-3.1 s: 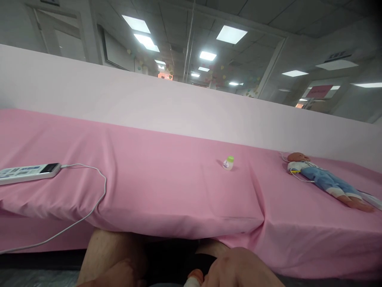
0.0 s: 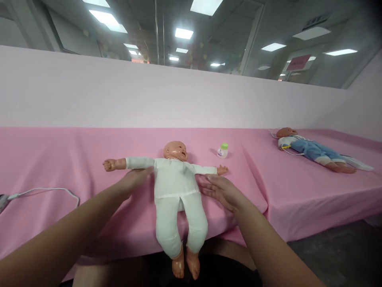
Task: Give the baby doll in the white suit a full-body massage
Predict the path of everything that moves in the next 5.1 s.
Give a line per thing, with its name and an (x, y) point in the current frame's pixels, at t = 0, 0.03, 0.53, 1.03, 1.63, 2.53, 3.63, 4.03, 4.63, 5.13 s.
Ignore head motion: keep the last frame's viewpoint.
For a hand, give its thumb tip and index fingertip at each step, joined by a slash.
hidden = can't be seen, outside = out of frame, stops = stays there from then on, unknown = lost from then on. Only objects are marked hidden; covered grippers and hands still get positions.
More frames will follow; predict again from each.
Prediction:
left hand: (153, 167)/(151, 167) (149, 167)/(147, 166) (135, 152)/(127, 146) (175, 143)/(172, 141) (173, 146)/(170, 143) (171, 146)/(169, 143) (171, 147)/(170, 142) (173, 146)/(171, 145) (171, 148)/(172, 146) (174, 149)/(172, 146)
right hand: (207, 175)/(203, 175) (209, 176)/(205, 176) (196, 157)/(197, 156) unknown

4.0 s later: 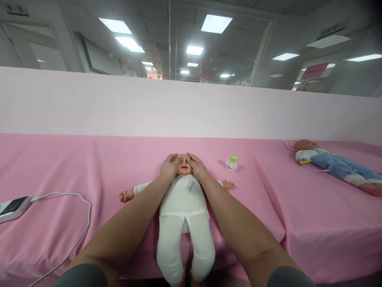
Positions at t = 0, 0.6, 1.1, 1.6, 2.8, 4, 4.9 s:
baby doll in white suit: (184, 206) (186, 212) stops

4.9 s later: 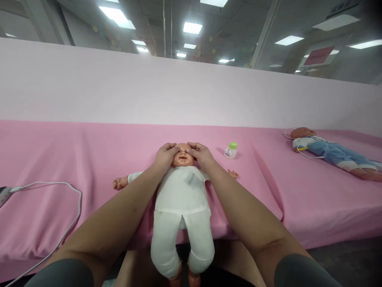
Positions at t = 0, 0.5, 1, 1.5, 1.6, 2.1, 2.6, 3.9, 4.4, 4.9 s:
left hand: (180, 147)/(178, 146) (179, 146)/(178, 148) (183, 150)/(178, 147) (177, 147)/(178, 146) (177, 146)/(178, 146) (185, 165)/(175, 141) (183, 156)/(176, 142) (181, 153)/(175, 142) (175, 146)/(176, 142) (182, 154)/(176, 142)
right hand: (186, 150)/(187, 144) (188, 146)/(188, 146) (186, 150)/(188, 146) (188, 147)/(188, 146) (188, 148)/(188, 145) (183, 164)/(188, 141) (183, 158)/(189, 141) (185, 156)/(188, 141) (190, 147)/(187, 144) (183, 156)/(188, 141)

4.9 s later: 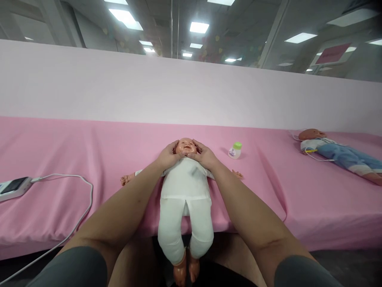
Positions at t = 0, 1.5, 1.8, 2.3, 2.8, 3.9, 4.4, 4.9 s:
left hand: (187, 152)/(181, 141) (181, 145)/(182, 142) (183, 147)/(181, 142) (186, 152)/(180, 142) (182, 146)/(182, 143) (184, 147)/(181, 143) (186, 152)/(180, 142) (182, 148)/(181, 143)
right hand: (188, 154)/(192, 140) (193, 147)/(191, 141) (191, 147)/(192, 142) (187, 154)/(192, 140) (193, 146)/(192, 140) (190, 148)/(191, 141) (187, 154)/(192, 141) (189, 151)/(192, 140)

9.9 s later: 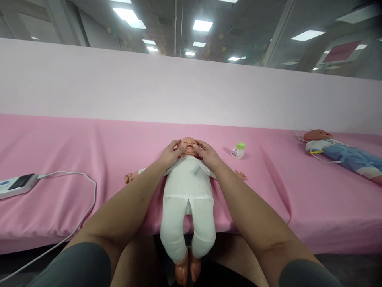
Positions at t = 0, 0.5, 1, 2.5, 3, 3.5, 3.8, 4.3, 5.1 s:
small bottle with green cap: (239, 151) (239, 151) (239, 151) (236, 142) (225, 145) (220, 148) (219, 150) stops
left hand: (186, 146)/(183, 141) (185, 146)/(182, 142) (185, 146)/(183, 141) (203, 144)/(202, 137) unknown
right hand: (194, 145)/(194, 140) (191, 149)/(195, 140) (191, 149)/(195, 140) (235, 144)/(236, 137) (226, 145)/(226, 138) (220, 150)/(219, 142) (219, 147)/(221, 139) (164, 178)/(165, 148) (169, 176)/(172, 148)

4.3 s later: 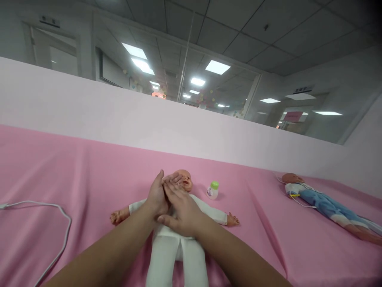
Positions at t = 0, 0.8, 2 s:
right hand: (160, 218)/(164, 183) (166, 217)/(171, 183) (166, 225)/(168, 188)

